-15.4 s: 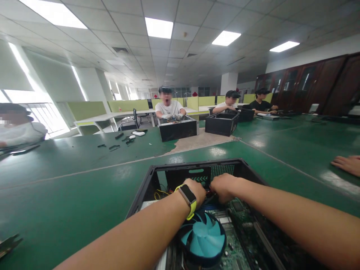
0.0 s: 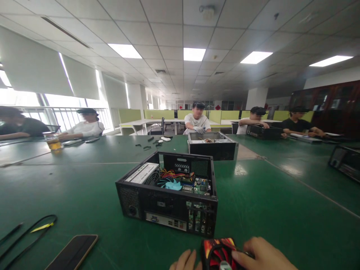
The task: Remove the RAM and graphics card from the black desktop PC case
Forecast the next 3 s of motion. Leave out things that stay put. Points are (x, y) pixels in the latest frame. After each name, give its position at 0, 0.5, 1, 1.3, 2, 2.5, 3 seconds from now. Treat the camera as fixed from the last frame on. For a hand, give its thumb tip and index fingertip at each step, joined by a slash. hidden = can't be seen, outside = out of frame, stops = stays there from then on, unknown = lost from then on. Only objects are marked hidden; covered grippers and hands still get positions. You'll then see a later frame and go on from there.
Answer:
black desktop PC case with teal fan: (169, 194) (169, 194) (169, 194) (190, 217) (102, 169) stops
red and black graphics card: (220, 256) (245, 247) (273, 236) stops
dark RAM stick: hidden hidden (296, 197) (232, 172) hidden hidden hidden

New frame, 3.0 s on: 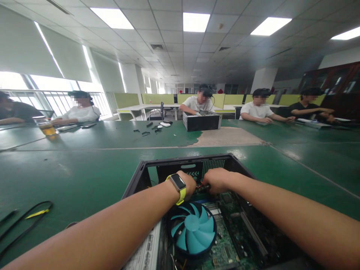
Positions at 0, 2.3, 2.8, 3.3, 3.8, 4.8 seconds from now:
red and black graphics card: (284, 229) (284, 229) (290, 235) (298, 244) stops
dark RAM stick: hidden (210, 167) (215, 170) (220, 174) (213, 174) (221, 200)
green RAM stick: hidden hidden hidden (142, 197) (145, 194) (197, 202)
left hand: (184, 200)/(188, 192) (108, 202)/(112, 193) unknown
right hand: (213, 192)/(208, 189) (208, 169)/(210, 172) unknown

